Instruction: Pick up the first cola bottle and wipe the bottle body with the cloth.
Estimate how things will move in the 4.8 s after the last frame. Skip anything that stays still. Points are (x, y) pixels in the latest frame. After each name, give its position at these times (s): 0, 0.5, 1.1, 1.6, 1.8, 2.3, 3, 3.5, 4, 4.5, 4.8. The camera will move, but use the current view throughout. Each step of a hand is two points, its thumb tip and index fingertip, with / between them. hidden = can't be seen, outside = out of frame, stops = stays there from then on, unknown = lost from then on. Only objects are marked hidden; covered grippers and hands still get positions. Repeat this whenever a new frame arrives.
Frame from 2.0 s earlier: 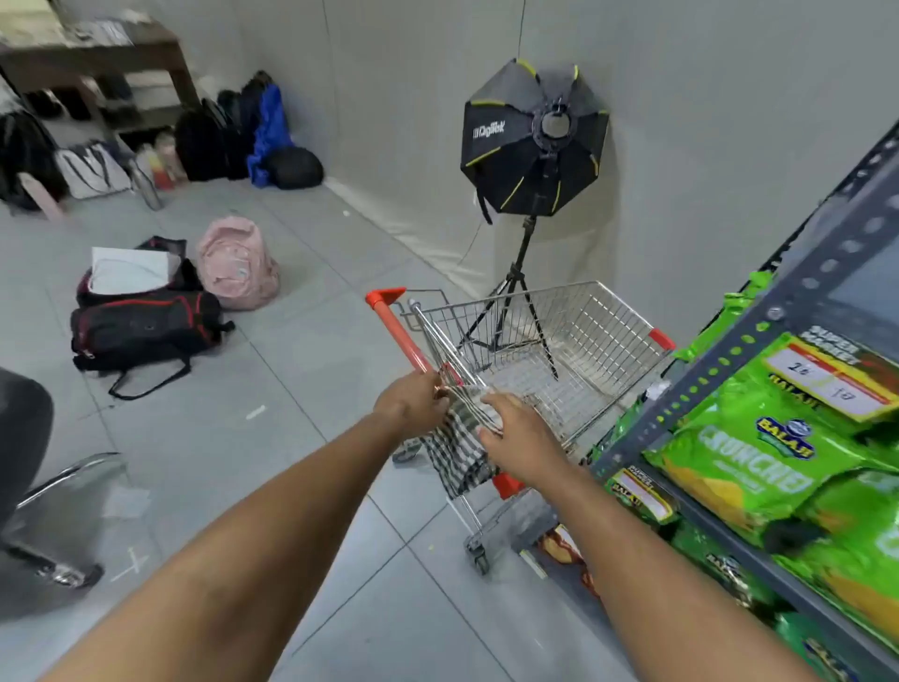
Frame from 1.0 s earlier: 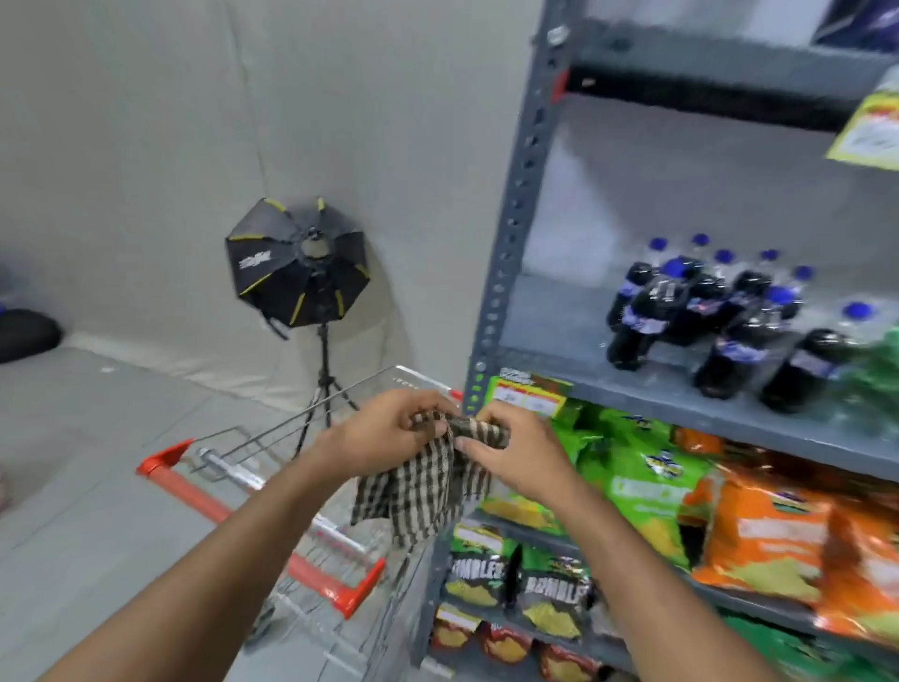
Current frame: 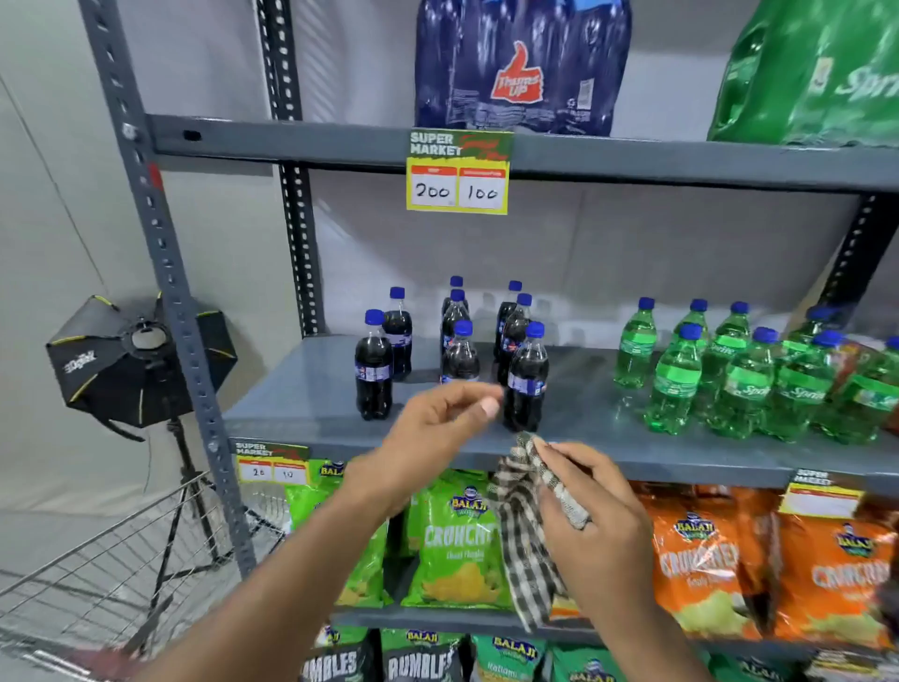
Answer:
checkered cloth: (528, 523) (570, 522) (509, 431) (431, 394) (434, 443) (541, 402) (549, 450) (477, 500) (501, 394) (499, 484) (470, 384)
small cola bottle with blue cap: (461, 363) (461, 379) (455, 384) (445, 402) (446, 385) (460, 358) (457, 360) (454, 349) (454, 356) (437, 352) (440, 358)
left hand: (492, 403)/(505, 392) (479, 331)/(483, 330) (471, 303)/(498, 315) (465, 307)/(498, 324) (457, 314)/(486, 325) (469, 299)/(498, 311) (459, 281)/(482, 291) (475, 288)/(490, 303) (466, 271)/(484, 288) (437, 263)/(461, 283) (440, 260)/(472, 284)
right hand: (543, 490)/(546, 443) (579, 488)/(587, 437) (538, 410)/(511, 353) (458, 380)/(434, 377) (463, 428)/(435, 409) (455, 409)/(439, 419) (459, 463)/(445, 465) (461, 392)/(449, 392) (519, 333)/(477, 314) (517, 425)/(465, 410) (486, 335)/(444, 313)

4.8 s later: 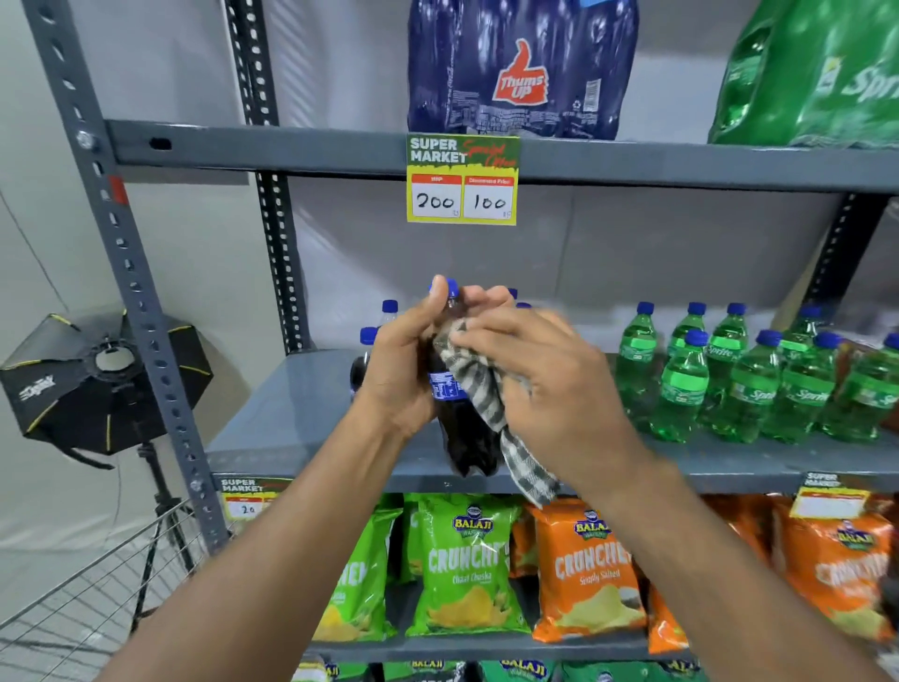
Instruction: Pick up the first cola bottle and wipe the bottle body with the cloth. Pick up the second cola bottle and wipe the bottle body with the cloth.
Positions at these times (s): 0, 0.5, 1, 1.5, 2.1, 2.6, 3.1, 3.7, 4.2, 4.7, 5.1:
checkered cloth: (494, 415) (502, 411) (512, 505) (468, 450) (484, 405) (540, 541) (593, 550) (600, 549) (627, 575) (649, 522) (633, 426)
small cola bottle with blue cap: (458, 387) (443, 374) (447, 387) (452, 389) (469, 369) (469, 384) (469, 388) (491, 384) stops
small cola bottle with blue cap: (529, 383) (529, 383) (529, 383) (529, 383) (529, 383) (529, 383) (529, 383) (529, 383) (549, 395) (600, 385) (629, 405)
left hand: (456, 280)/(489, 304) (452, 278)/(494, 299) (445, 301)/(482, 311) (442, 289)/(478, 305) (459, 283)/(500, 301) (486, 318)/(506, 331) (478, 342)/(497, 346) (481, 322)/(477, 296) (560, 351)/(547, 339) (580, 329)/(582, 331) (605, 315)/(623, 334)
right hand: (509, 360)/(463, 338) (523, 346)/(473, 323) (525, 444)/(478, 420) (500, 455)/(461, 439) (497, 368)/(468, 357) (548, 488)/(509, 467) (616, 515)/(565, 465) (628, 519)/(582, 465) (651, 533)/(607, 479) (676, 489)/(647, 428) (658, 373)/(624, 332)

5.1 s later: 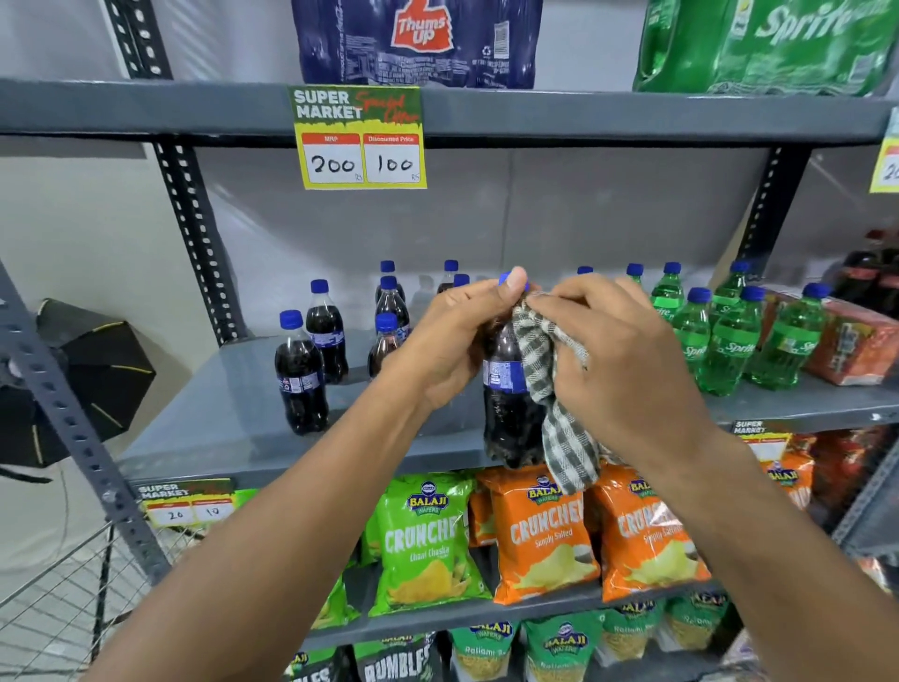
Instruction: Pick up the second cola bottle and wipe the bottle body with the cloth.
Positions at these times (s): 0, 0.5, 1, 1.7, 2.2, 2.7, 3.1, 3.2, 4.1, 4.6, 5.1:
checkered cloth: (553, 394) (623, 425) (541, 398) (518, 388) (529, 438) (519, 538) (505, 396) (482, 426) (467, 442) (510, 430) (561, 521)
small cola bottle with blue cap: (508, 377) (499, 365) (488, 373) (471, 370) (455, 365) (437, 362) (469, 370) (461, 365) (460, 358) (460, 361) (475, 344)
left hand: (524, 280)/(544, 299) (512, 269)/(528, 292) (506, 268)/(523, 288) (464, 262)/(493, 285) (448, 257)/(476, 280) (431, 254)/(461, 277) (464, 255)/(494, 278) (465, 267)/(487, 285) (454, 263)/(472, 278) (440, 255)/(476, 275) (457, 246)/(490, 265)
right hand: (577, 337)/(541, 297) (513, 428)/(493, 435) (556, 323)/(509, 312) (528, 327)/(479, 303) (551, 366)/(499, 348) (510, 464)/(471, 457) (519, 326)/(473, 321) (504, 382)/(464, 386) (493, 473)/(467, 462) (527, 369)/(477, 353) (561, 449)/(517, 439)

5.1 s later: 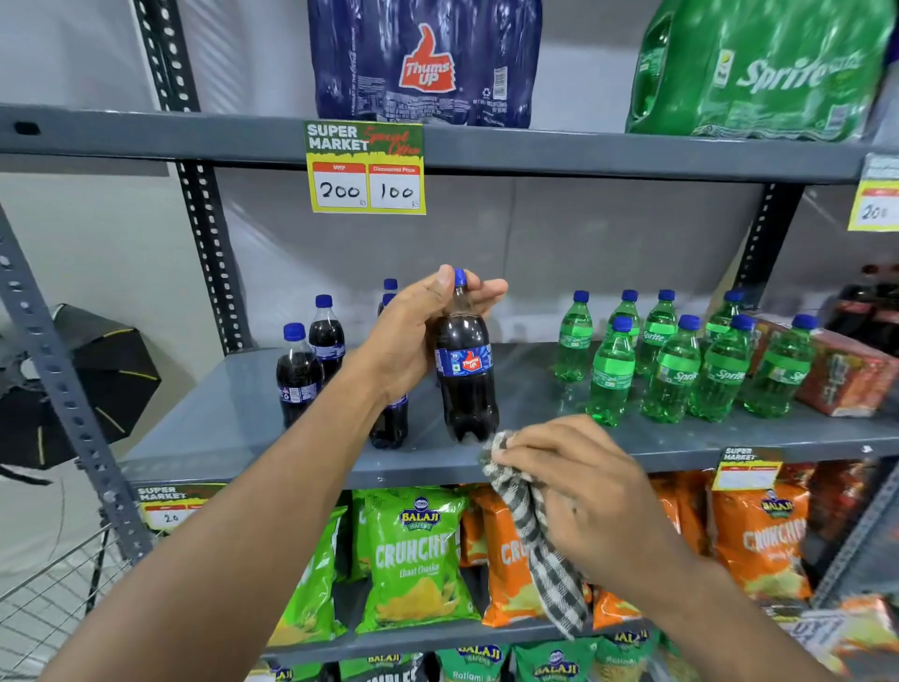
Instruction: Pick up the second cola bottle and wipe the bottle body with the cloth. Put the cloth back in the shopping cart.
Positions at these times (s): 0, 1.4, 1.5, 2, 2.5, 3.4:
checkered cloth: (539, 534) (593, 497) (586, 493) (486, 512) outside outside
small cola bottle with blue cap: (465, 361) (473, 400) (473, 400) (473, 400) (473, 400) hidden
left hand: (452, 268)/(482, 287) (505, 327)/(499, 292) (532, 359)/(532, 333) (456, 469)/(461, 451) outside/(96, 671) outside
right hand: (541, 464)/(501, 454) (604, 460)/(573, 419) (593, 449)/(573, 410) (513, 452)/(501, 436) (238, 601)/(230, 595) outside

